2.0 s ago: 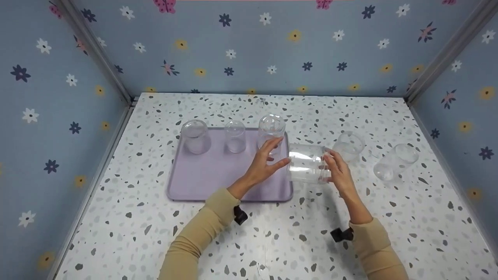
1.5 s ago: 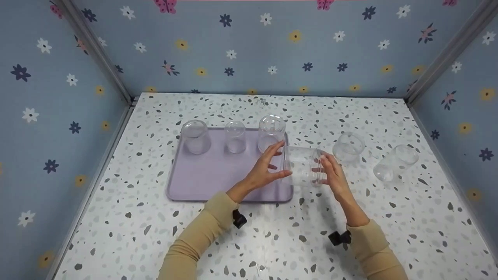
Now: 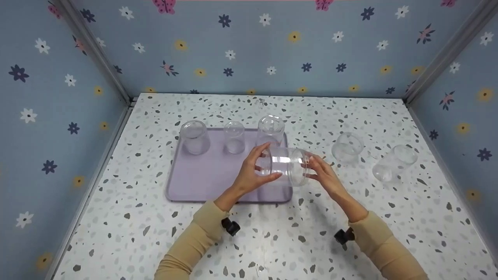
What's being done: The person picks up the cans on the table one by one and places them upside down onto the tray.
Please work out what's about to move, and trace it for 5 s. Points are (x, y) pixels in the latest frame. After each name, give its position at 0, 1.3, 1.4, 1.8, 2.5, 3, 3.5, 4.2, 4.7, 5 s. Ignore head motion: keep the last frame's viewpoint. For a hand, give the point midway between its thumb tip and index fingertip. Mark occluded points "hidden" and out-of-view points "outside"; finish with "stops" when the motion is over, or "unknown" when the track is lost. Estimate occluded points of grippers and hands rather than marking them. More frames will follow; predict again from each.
wide clear plastic jar: (285, 166) (251, 171) (249, 171) (238, 170) (219, 170) (206, 171) (197, 172) (192, 174) stops
left hand: (269, 155) (242, 156) (240, 156) (231, 154) (214, 153) (205, 154) (199, 155) (195, 160) stops
right hand: (302, 153) (319, 143) (320, 141) (326, 135) (331, 133) (334, 135) stops

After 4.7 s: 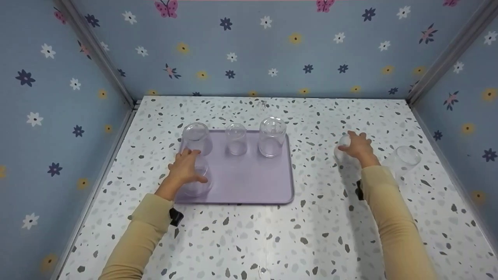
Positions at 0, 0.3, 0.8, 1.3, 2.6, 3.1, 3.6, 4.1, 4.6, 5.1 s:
short clear plastic jar: (349, 149) (348, 149) (348, 147) (344, 147) (325, 152) (313, 157) (302, 161) (288, 166) (281, 170) (281, 171)
left hand: (198, 162) (198, 162) (198, 161) (199, 160) (219, 145) (228, 143) (237, 145) (249, 153) (261, 162) (267, 164)
right hand: (338, 136) (338, 135) (337, 133) (333, 134) (318, 142) (310, 147) (301, 152) (290, 158) (285, 160) (285, 160)

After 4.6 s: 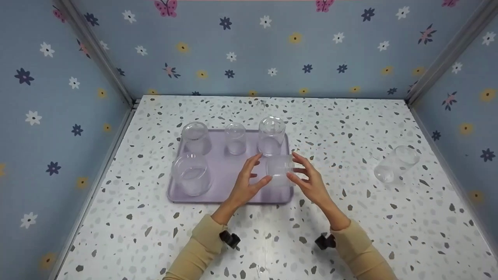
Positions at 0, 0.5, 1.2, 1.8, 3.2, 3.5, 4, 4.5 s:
short clear plastic jar: (280, 170) (280, 170) (276, 173) (260, 175) (242, 178) (240, 178) stops
left hand: (260, 161) (266, 163) (265, 164) (255, 165) (245, 169) (244, 168) (242, 170) (240, 170)
right hand: (285, 160) (284, 159) (287, 159) (307, 152) (357, 137) (365, 135) (377, 133) (384, 139)

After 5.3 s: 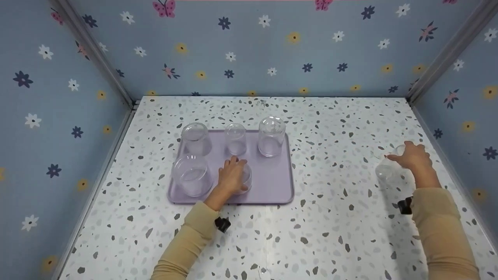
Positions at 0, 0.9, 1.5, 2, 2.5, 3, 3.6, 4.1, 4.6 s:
tall clear plastic jar: (398, 164) (396, 163) (387, 160) (370, 158) (349, 157) (330, 161) (313, 166) (300, 170) (290, 173)
left hand: (241, 171) (241, 171) (242, 170) (243, 166) (244, 159) (246, 156) (252, 156) (259, 156) (263, 156)
right hand: (391, 146) (390, 147) (384, 145) (371, 145) (354, 146) (336, 150) (322, 156) (311, 159) (303, 162)

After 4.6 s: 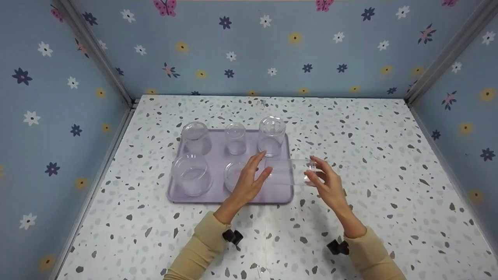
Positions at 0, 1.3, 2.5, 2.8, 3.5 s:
tall clear plastic jar: (290, 172) (277, 168) (268, 169) (270, 169) (272, 168)
left hand: (263, 156) (262, 154) (268, 154) (273, 155) (283, 157)
right hand: (303, 161) (304, 162) (307, 169) (312, 165) (320, 146)

